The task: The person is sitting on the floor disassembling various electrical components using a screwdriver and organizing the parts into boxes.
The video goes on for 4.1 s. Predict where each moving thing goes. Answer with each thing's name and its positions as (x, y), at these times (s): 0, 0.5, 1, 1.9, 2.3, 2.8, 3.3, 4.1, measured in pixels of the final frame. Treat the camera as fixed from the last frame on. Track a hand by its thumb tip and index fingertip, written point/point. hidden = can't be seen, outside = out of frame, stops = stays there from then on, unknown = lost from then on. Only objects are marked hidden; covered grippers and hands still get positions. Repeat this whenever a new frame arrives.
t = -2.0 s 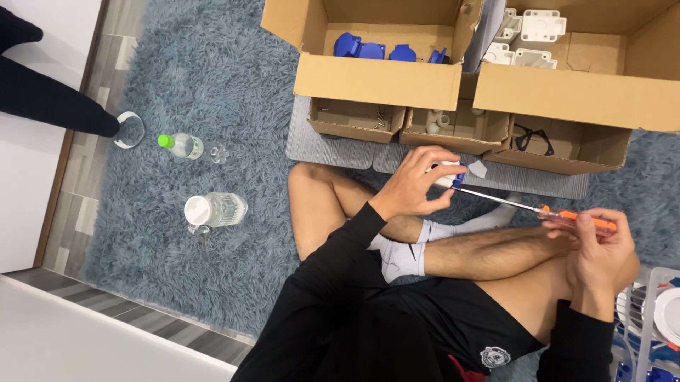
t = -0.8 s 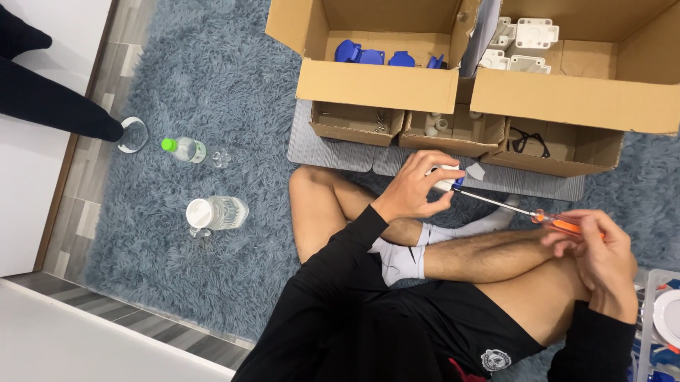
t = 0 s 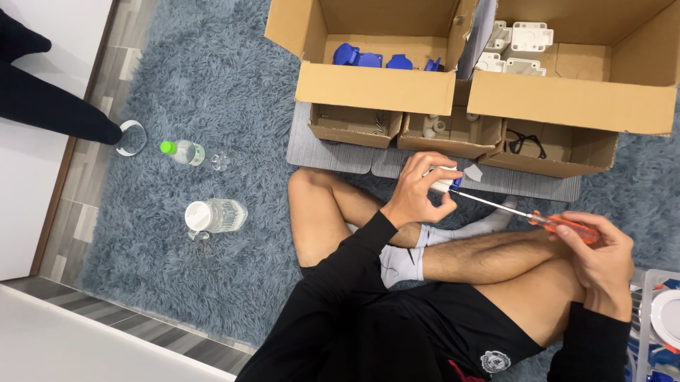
right hand: (560, 231)/(567, 216) (563, 227)/(568, 214) (567, 222)/(567, 214) (578, 213)/(563, 209) (565, 235)/(580, 219) (568, 230)/(578, 214) (572, 228)/(581, 207) (575, 216)/(569, 210)

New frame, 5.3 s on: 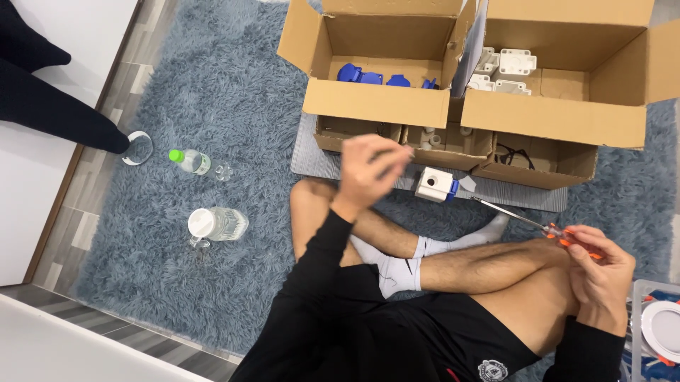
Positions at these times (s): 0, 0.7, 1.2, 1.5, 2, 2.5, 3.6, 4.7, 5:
orange-handled screwdriver: (544, 228) (540, 222) (541, 227) (533, 228) (529, 228) (528, 227) (527, 222) stops
left hand: (403, 158)/(409, 155) (447, 205)/(449, 174) (442, 201)/(454, 175) (433, 209)/(449, 192) (446, 201)/(446, 197) (444, 201)/(444, 197) (443, 202)/(448, 193) (440, 201)/(442, 195) (439, 201)/(443, 195)
right hand: (573, 250)/(580, 238) (573, 245)/(578, 230) (585, 241)/(584, 234) (576, 240)/(576, 233) (568, 238)/(569, 232) (568, 237)/(568, 231) (559, 227)/(554, 225) (557, 224)/(554, 219) (548, 240)/(557, 222)

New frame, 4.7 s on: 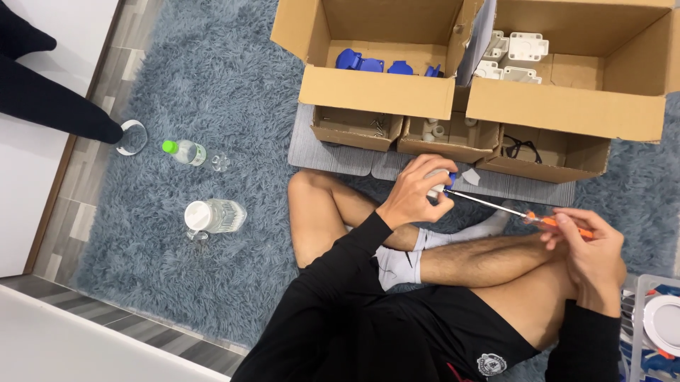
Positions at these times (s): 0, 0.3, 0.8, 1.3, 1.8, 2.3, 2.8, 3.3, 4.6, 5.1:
orange-handled screwdriver: (527, 215) (528, 213) (529, 214) (531, 213) (533, 212) (531, 212) (531, 215) (529, 219) (547, 225) (540, 219)
left hand: (441, 194)/(443, 188) (440, 194)/(444, 188) (442, 194)/(443, 189) (442, 194)/(444, 188) (443, 194)/(445, 189) (443, 193)/(445, 188) (443, 193)/(446, 187) (443, 192)/(445, 185) (381, 130)/(375, 133) (450, 194)/(449, 160)
right hand: (561, 217)/(558, 211) (551, 234)/(561, 215) (555, 233)/(562, 216) (556, 234)/(567, 215) (557, 231)/(566, 212) (561, 229)/(571, 209) (560, 230)/(562, 216) (559, 223)/(553, 218) (570, 250)/(582, 239) (578, 240)/(583, 227)

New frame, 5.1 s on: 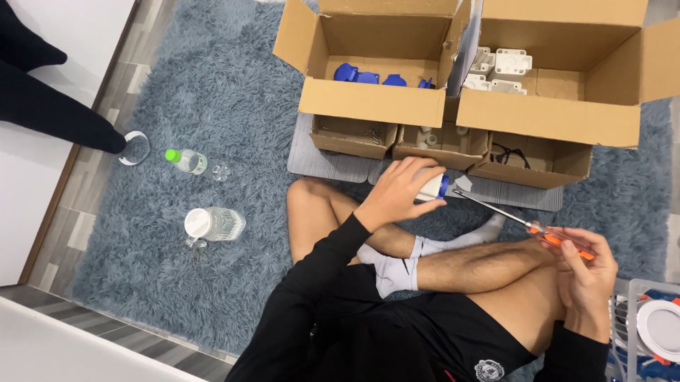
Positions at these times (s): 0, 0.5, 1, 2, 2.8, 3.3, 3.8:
orange-handled screwdriver: (530, 225) (531, 240) (582, 320) hidden (584, 308) (513, 323) (504, 243)
white socket box with blue cap: (430, 187) (433, 186) (429, 183) (407, 188) stops
left hand: (443, 200)/(441, 167) (436, 203)/(446, 179) (444, 217)/(453, 192) (420, 201)/(427, 190) (393, 212)/(396, 192) (313, 223)/(317, 205) (307, 239)/(304, 249)
right hand: (567, 245)/(571, 232) (569, 258)/(567, 250) (635, 364)/(642, 350) outside (561, 316)/(551, 289) (495, 310)/(497, 315) (499, 238)/(506, 238)

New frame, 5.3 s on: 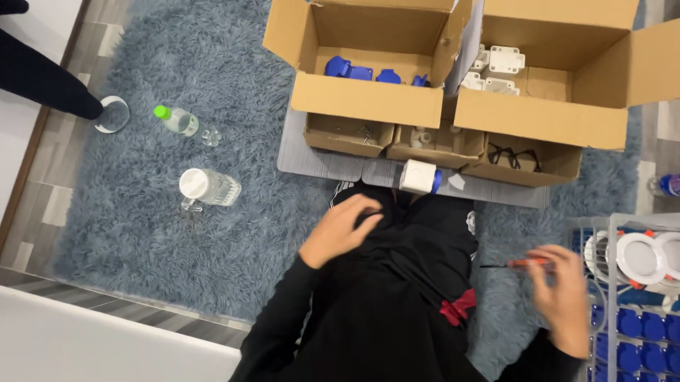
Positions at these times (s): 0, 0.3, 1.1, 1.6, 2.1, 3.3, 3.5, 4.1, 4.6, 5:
orange-handled screwdriver: (516, 264) (585, 292) (522, 221) (517, 220) (514, 212) (504, 215) (502, 215) (505, 211) stops
left hand: (376, 219)/(377, 210) (419, 215)/(422, 198) (426, 185)/(431, 176) (427, 186)/(435, 176) stops
right hand: (530, 265)/(532, 256) (656, 319)/(652, 313) (573, 234)/(574, 231) (566, 231)/(567, 228) (562, 221)/(561, 220) (547, 216)/(527, 209) (533, 221)/(533, 214) (530, 222)/(539, 209) (532, 222)/(538, 212) (534, 217)/(534, 209)

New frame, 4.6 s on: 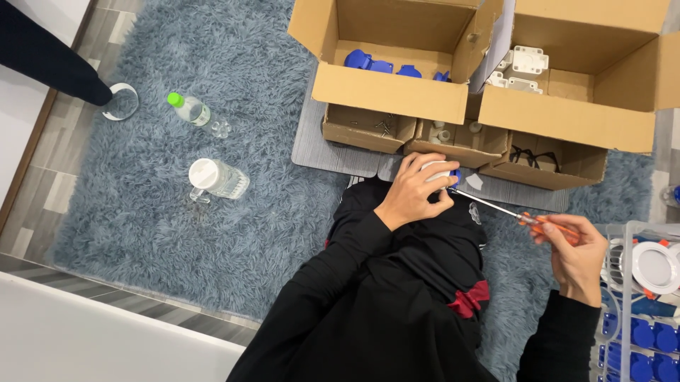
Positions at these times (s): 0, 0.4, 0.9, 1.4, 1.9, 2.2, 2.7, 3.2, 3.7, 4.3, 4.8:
orange-handled screwdriver: (522, 216) (522, 219) (524, 218) (525, 217) (526, 219) (527, 214) (527, 215) (529, 215) (528, 217) (535, 219) (544, 221)
right hand: (547, 228)/(553, 218) (549, 223)/(548, 215) (551, 221)/(549, 215) (556, 221)/(551, 214) (555, 219)/(551, 212) (548, 234)/(561, 212) (551, 233)/(558, 219) (555, 227)/(557, 217) (561, 216)/(547, 212) (557, 239)/(566, 227) (567, 240)/(578, 230)

